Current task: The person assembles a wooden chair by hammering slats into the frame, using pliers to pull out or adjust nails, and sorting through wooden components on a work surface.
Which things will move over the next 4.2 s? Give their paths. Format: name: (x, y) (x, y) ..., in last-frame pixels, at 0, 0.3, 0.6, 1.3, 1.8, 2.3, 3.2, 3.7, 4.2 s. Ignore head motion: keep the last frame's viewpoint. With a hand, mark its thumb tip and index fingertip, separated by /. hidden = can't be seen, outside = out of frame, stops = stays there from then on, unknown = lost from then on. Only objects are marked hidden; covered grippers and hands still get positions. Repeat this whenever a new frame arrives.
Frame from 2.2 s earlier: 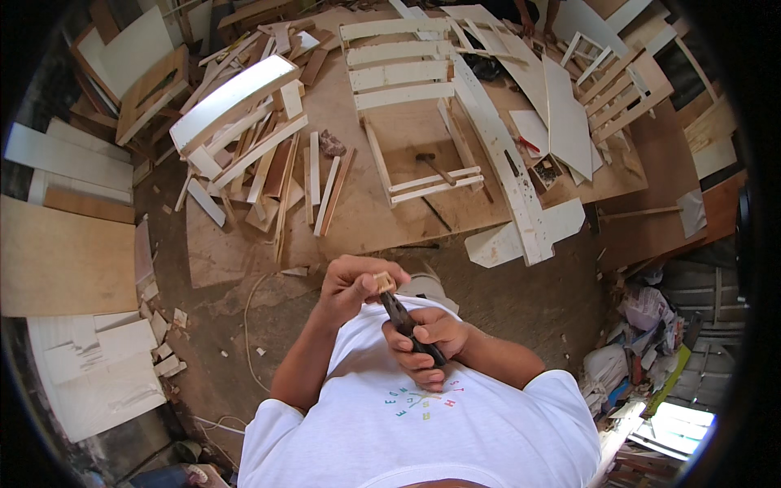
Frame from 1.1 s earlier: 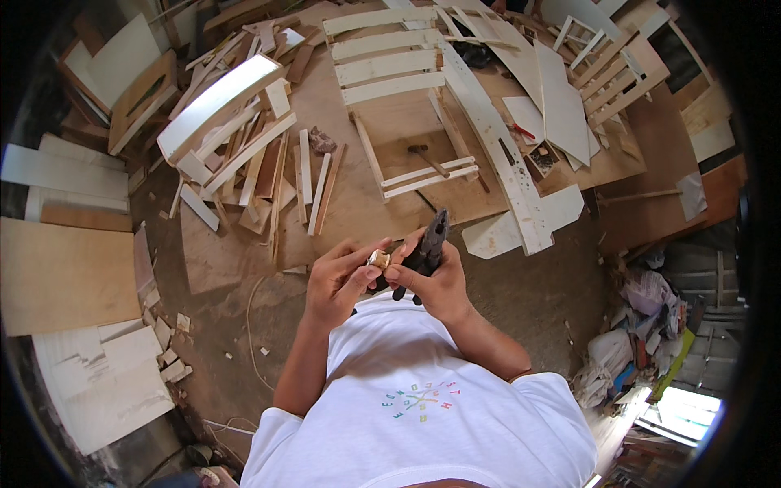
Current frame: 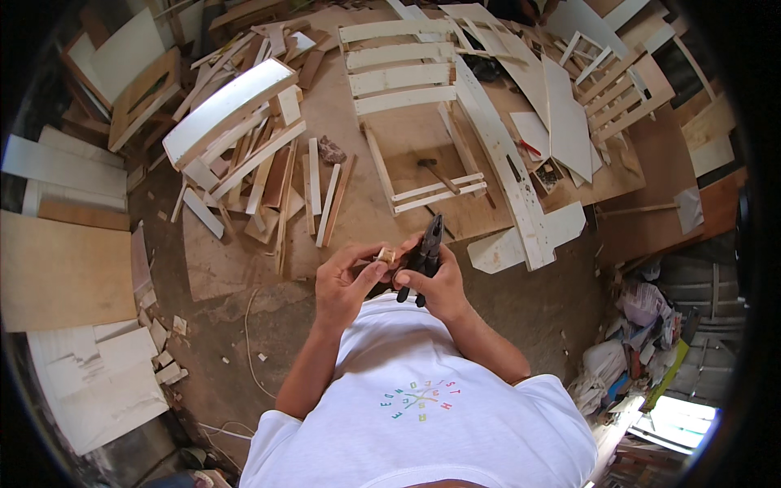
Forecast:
black pliers: (423, 256) (410, 249) (409, 255) (408, 251) (433, 246) (480, 195) (510, 196) (501, 189) (482, 181)
white-edged wooden slat with nail holes: (384, 259) (380, 258) (379, 256) (371, 248) (375, 252) (418, 254) (441, 246) (439, 244) (428, 245)
left hand: (381, 262)/(382, 246) (365, 255)/(369, 251) (365, 254)/(362, 253) (356, 242)/(357, 241) (372, 206)/(370, 185) (425, 183)/(438, 183) (451, 184)/(461, 189) (454, 178)/(461, 184) (453, 182)/(456, 187)
right hand: (395, 274)/(405, 250) (373, 272)/(383, 246) (374, 265)/(380, 246) (382, 260)/(383, 242) (429, 243)/(410, 232) (466, 215)/(468, 193) (483, 214)/(487, 190) (485, 201)/(489, 185) (466, 206)/(470, 190)

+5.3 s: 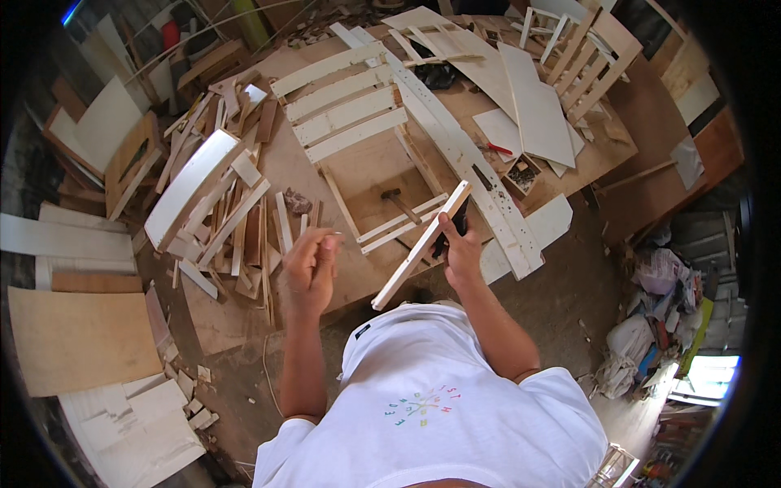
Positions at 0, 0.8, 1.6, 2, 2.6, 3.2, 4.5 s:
black pliers: (451, 227) (440, 240) (435, 230) stops
wooden-handled hammer: (403, 205) (403, 205) (398, 202) (473, 205) (528, 208) (490, 190) (502, 205)
small metal nail: (334, 234) (351, 275) (413, 261) (439, 255) (485, 221) (481, 215) (485, 214)
left hand: (330, 238)/(338, 241) (349, 282)/(353, 275) (383, 269)/(387, 259) (439, 257)/(438, 252) (484, 223)/(483, 219) (479, 220)/(477, 215) (480, 216)/(476, 216)
right hand: (442, 215)/(442, 215) (430, 235)/(441, 240) (400, 218)/(403, 212) (481, 221)/(467, 225) (528, 225)/(520, 234) (486, 209)/(493, 206) (512, 221)/(509, 217)

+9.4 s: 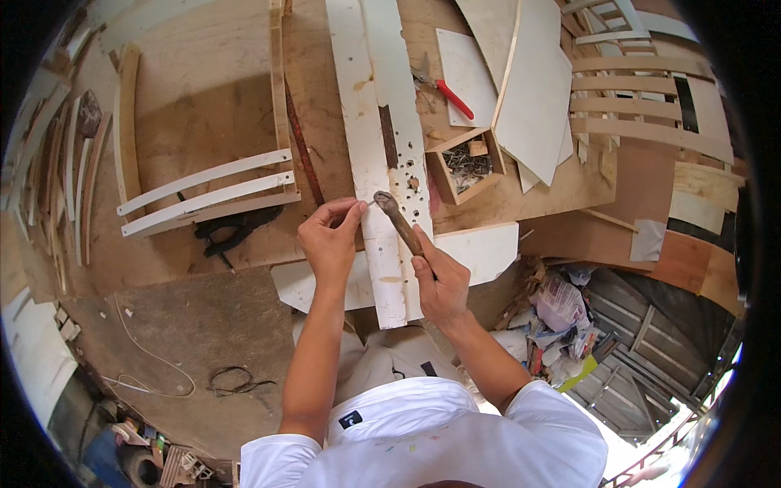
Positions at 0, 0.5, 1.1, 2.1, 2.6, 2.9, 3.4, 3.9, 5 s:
wooden-handled hammer: (402, 224) (392, 221) (400, 222) (409, 221) (404, 222) (417, 224) (402, 222) stops

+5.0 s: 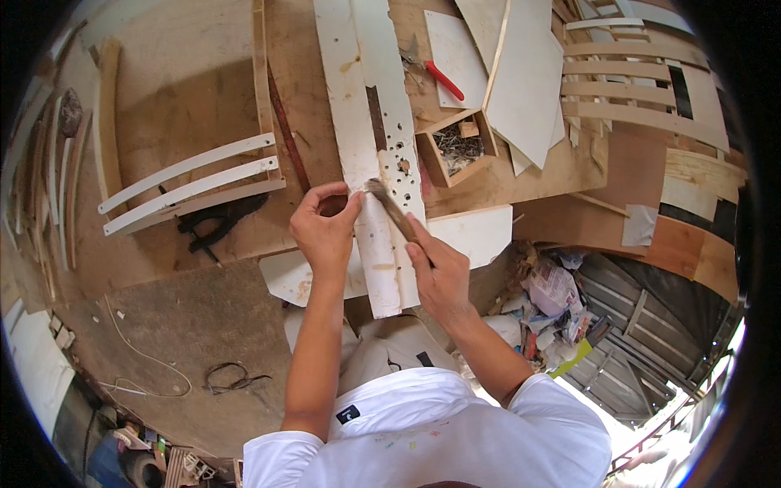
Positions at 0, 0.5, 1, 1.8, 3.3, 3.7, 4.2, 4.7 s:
wooden-handled hammer: (394, 212) (394, 218) (394, 220) (391, 223) (392, 220) (420, 221) (406, 249) (178, 335)
left hand: (356, 194)/(343, 188) (357, 198)/(342, 187) (359, 197)/(344, 188) (355, 195)/(344, 189) (360, 203)/(344, 188) (362, 207)/(357, 201) (323, 293)/(316, 289) (187, 367)/(180, 360)
right hand: (410, 244)/(413, 215) (409, 249)/(412, 219) (407, 247)/(410, 218) (406, 251)/(409, 223) (409, 250)/(411, 221) (424, 252)/(425, 227) (359, 297)/(371, 276) (197, 370)/(208, 330)

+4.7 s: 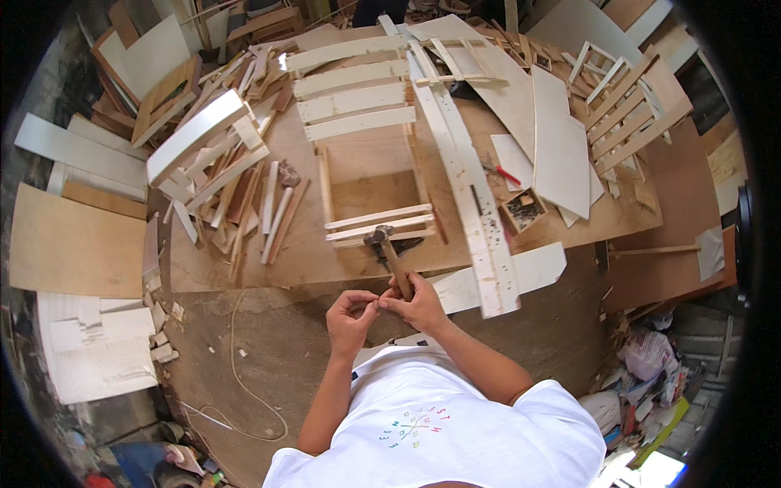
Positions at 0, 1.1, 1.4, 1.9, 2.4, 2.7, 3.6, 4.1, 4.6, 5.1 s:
wooden-handled hammer: (393, 259) (303, 240) (305, 220) (299, 225) stops
thin white wooden slat: (277, 224) (277, 224) (277, 224) (282, 220) (298, 218) (365, 215) (379, 204) (317, 217) (289, 220) (296, 211)
left hand: (374, 301)/(370, 297) (269, 275)/(268, 270) (261, 266)/(266, 262) (279, 268)/(274, 269) (279, 258)/(282, 257) (325, 240)/(330, 236) (340, 221)/(336, 216) (285, 245)/(283, 242) (250, 257)/(243, 255) (240, 231)/(233, 232)
right hand: (381, 300)/(392, 284) (312, 259)/(319, 248) (307, 243)/(314, 225) (281, 241)/(298, 219) (313, 211)/(340, 195) (403, 202)/(415, 199) (424, 201)/(429, 199) (351, 200)/(356, 193) (294, 219)/(301, 207) (268, 240)/(275, 234)

